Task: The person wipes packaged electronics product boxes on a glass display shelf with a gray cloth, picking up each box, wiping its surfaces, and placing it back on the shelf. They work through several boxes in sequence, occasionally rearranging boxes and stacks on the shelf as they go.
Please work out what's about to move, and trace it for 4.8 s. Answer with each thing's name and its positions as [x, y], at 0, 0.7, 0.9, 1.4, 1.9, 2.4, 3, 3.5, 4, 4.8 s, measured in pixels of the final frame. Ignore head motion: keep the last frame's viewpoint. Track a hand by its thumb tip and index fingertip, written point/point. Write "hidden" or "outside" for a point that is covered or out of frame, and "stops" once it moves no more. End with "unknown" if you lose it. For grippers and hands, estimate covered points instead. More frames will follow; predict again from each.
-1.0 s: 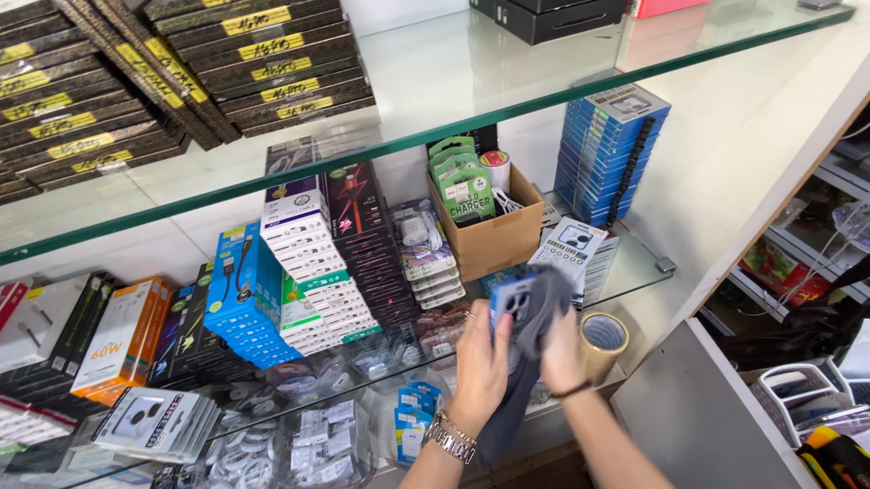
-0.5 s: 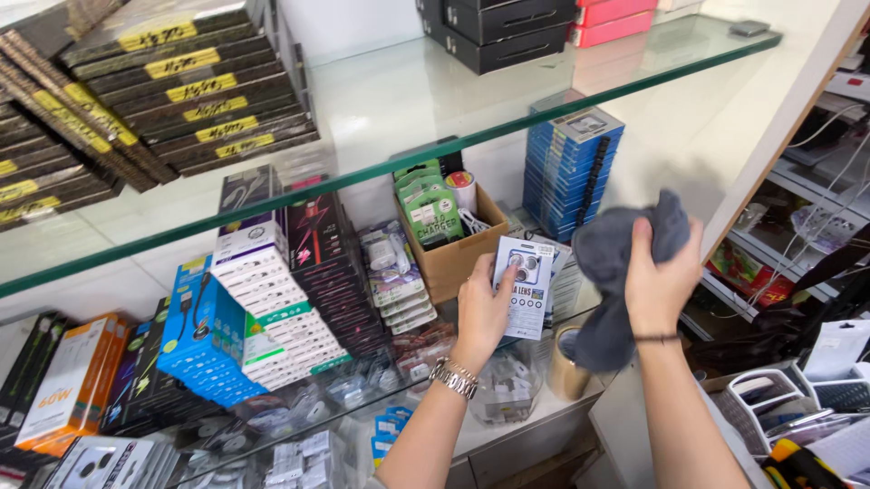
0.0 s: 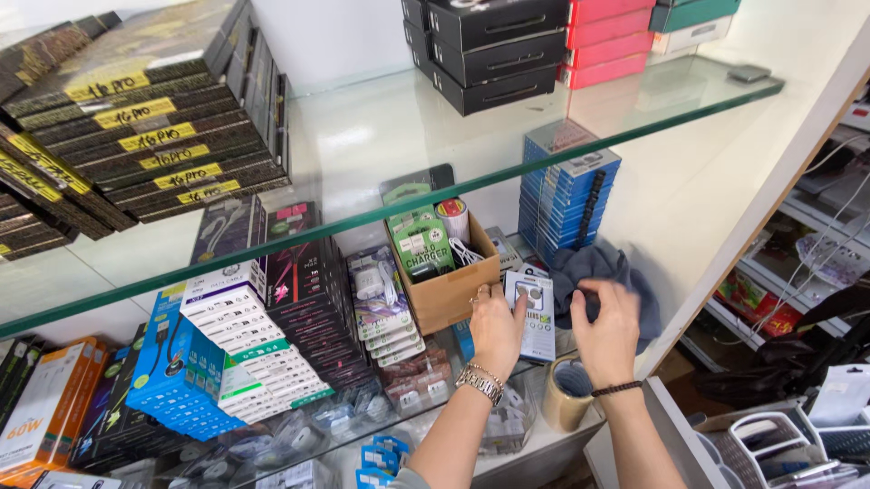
white and blue camera lens protector boxes: [531, 315] [527, 348] [496, 368] [460, 328] [457, 330] [464, 327] [432, 352] [299, 402] [192, 473] [169, 474]
left hand: [526, 290]/[501, 282] [520, 341]/[504, 328] [486, 369]/[457, 323] [454, 342]/[419, 299] [457, 351]/[418, 300] [460, 356]/[428, 304] [420, 376]/[408, 324] [285, 419]/[271, 392] [180, 480]/[192, 453] [147, 483]/[166, 441]
right hand: [574, 299]/[586, 289] [541, 350]/[536, 337] [505, 375]/[501, 340] [473, 339]/[476, 296] [492, 305]/[475, 286] [495, 328]/[481, 305] [442, 373]/[445, 319] [309, 418]/[308, 375] [260, 391]/[257, 367] [253, 340]/[259, 336]

